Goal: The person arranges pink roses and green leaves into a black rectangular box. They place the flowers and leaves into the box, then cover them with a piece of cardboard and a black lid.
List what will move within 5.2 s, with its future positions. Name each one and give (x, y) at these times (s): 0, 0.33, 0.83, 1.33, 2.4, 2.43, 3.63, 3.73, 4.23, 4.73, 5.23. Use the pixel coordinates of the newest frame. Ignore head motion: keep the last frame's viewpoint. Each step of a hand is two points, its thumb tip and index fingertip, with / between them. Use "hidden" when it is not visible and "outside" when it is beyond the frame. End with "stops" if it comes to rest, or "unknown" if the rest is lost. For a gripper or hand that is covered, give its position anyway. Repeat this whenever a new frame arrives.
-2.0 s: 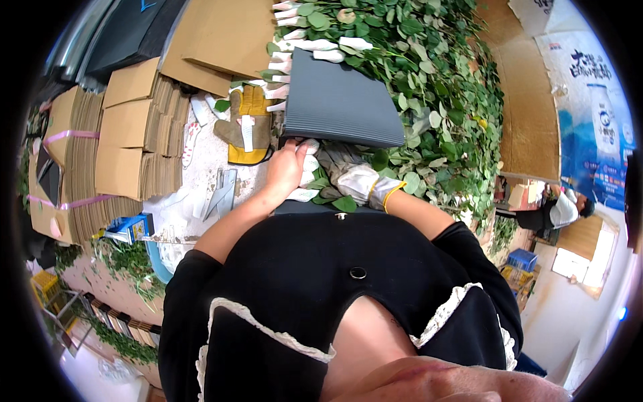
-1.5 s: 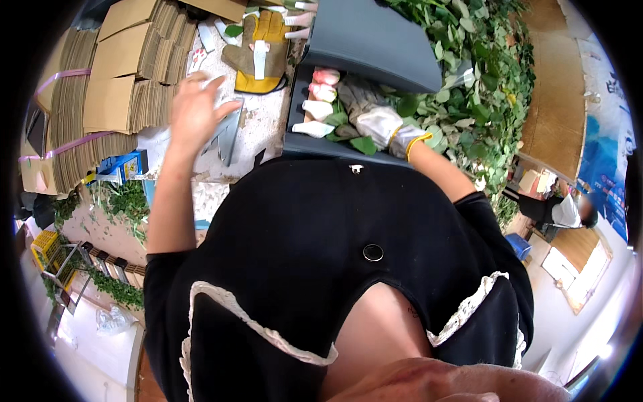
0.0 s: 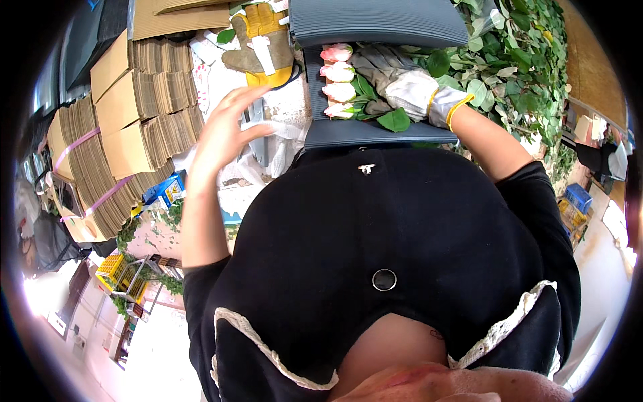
bunch of pink roses: (354, 85) (351, 87) (349, 87) (355, 90) (368, 87) (369, 88) (372, 87) (370, 88) (364, 89) (368, 85) (367, 96)
single pink rose with leafy stem: hidden hidden hidden hidden hidden hidden hidden hidden hidden (360, 54) (354, 68)
left hand: (272, 130)/(270, 89) (336, 119)/(342, 85) (337, 119)/(344, 90) (334, 105)/(340, 74) (335, 88)/(339, 60) (335, 90)/(339, 63) (337, 90)/(343, 58) (336, 90)/(341, 59) (338, 86)/(339, 51) (345, 83)/(343, 58) (346, 69)/(349, 57)
right hand: (391, 99)/(377, 80) (383, 92)/(370, 78) (365, 80)/(368, 70) (346, 58)/(341, 47) (493, 18)/(486, 4) outside unknown

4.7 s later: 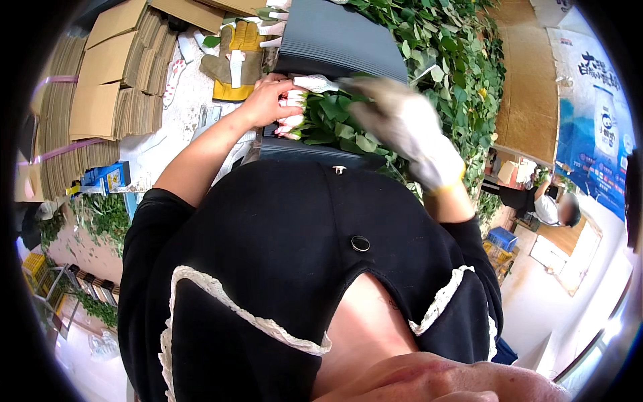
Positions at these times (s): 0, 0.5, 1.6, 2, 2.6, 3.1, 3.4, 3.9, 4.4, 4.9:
black corrugated wrapping sheet: (340, 44) (340, 44) (340, 44) (340, 44) (340, 44) (340, 44) (340, 44) (363, 47) (315, 123) (313, 126)
bunch of pink roses: (316, 118) (315, 125) (316, 123) (316, 121) (301, 122) (307, 125) (309, 119) (323, 113) hidden hidden
single pink rose with leafy stem: (323, 85) (310, 101) (306, 100) (304, 90) (303, 87) (301, 86) (301, 83) (304, 80) hidden hidden
white foam net sleeve: (312, 83) (305, 100) (301, 98) (300, 88) (236, 150) hidden hidden hidden hidden hidden
left hand: (299, 112)/(302, 91) (305, 98)/(308, 90) (293, 120)/(297, 106) (296, 114)/(304, 96) (296, 117)/(306, 91) (289, 110)/(297, 88) (287, 132)/(297, 105) (288, 131)/(297, 102) (268, 123)/(274, 108) (266, 141)/(276, 134)
right hand: (362, 99)/(362, 82) (325, 109)/(327, 97) (332, 97)/(319, 83) (334, 100)/(320, 85) (305, 130)/(299, 110) (316, 102)/(320, 96) (318, 102)/(323, 97) (440, 32)/(443, 30) (308, 143)/(301, 121) (323, 128)/(306, 114)

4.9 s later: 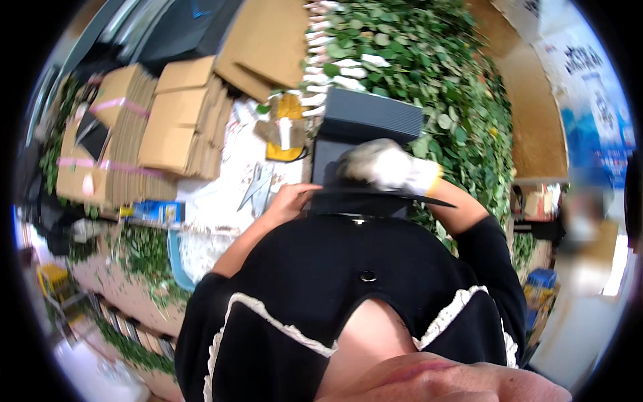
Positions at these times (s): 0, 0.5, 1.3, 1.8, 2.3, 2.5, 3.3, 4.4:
black corrugated wrapping sheet: (352, 181) (356, 167) (359, 169) (363, 173) (362, 195) (359, 198) (367, 170) (367, 170)
small brown cardboard piece: hidden hidden hidden (368, 123) (346, 163) (346, 164) (342, 177) (339, 179)
left hand: (312, 194)/(321, 188) (320, 196)/(322, 189) (313, 196)/(322, 190) (318, 200)/(326, 192) (309, 205)/(322, 196) (308, 208)/(323, 196) (335, 197)/(343, 178) (326, 197)/(346, 162)
right hand: (360, 180)/(346, 168) (230, 109)/(218, 101) (234, 106)/(195, 100) (393, 109)/(381, 93) (353, 169)/(362, 178) (352, 168)/(362, 179) (348, 158)/(340, 146) (399, 59)/(397, 56)

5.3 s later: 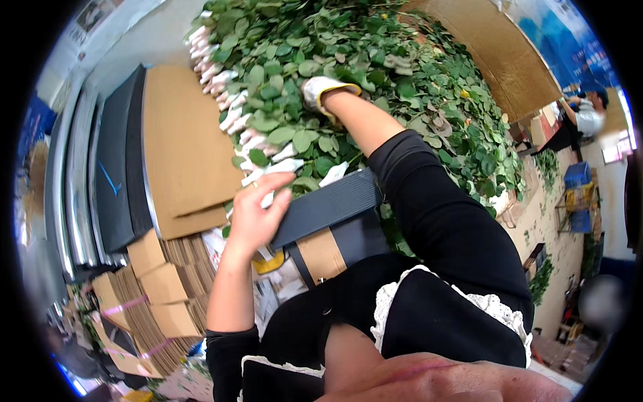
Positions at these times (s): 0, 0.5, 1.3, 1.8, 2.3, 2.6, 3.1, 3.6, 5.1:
bunch of roses in white net sleeves: hidden (196, 129) (260, 106) (244, 122) (252, 114) (302, 57) (341, 48) (486, 22) (562, 59)
left hand: (284, 195)/(285, 181) (239, 147)/(232, 134) (237, 137)/(236, 123) (212, 124)/(226, 118) (203, 123)/(211, 114) (191, 116)/(197, 108) (241, 98)/(237, 85) (244, 131)/(242, 122) (194, 103)/(203, 70)
right hand: (307, 94)/(307, 92) (242, 88)/(236, 79) (311, 75)/(297, 73) (261, 115)/(259, 109) (271, 121)/(253, 103) outside (316, 29)/(304, 17) outside (494, 39)/(485, 27)

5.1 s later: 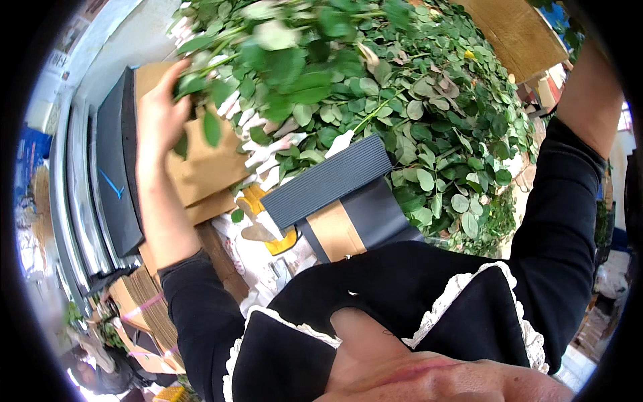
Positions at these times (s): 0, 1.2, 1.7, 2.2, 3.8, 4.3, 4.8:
bunch of roses in white net sleeves: (568, 18) hidden hidden hidden (382, 86) outside (326, 50)
leafy rose stem with white sleeve: (271, 55) (274, 138) (316, 146) hidden hidden hidden hidden
leafy rose stem: hidden hidden (266, 69) (166, 51) hidden hidden hidden
left hand: (183, 92)/(187, 58) (217, 150)/(214, 141) (233, 99)/(228, 90) (120, 104)/(119, 94) (288, 174)/(292, 152) (257, 135)/(265, 128) (259, 149)/(256, 127)

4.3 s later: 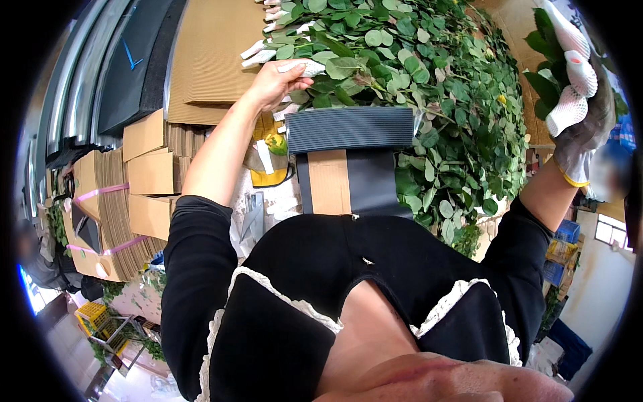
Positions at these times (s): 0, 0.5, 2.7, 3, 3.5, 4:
bunch of roses in white net sleeves: (568, 70) (438, 21) hidden (259, 129) (264, 142) (406, 35)
left hand: (303, 64)/(310, 64) (303, 75)/(306, 57) (221, 34)/(217, 17) (223, 222)/(218, 111) (244, 235)/(224, 213) (242, 230)/(228, 231)

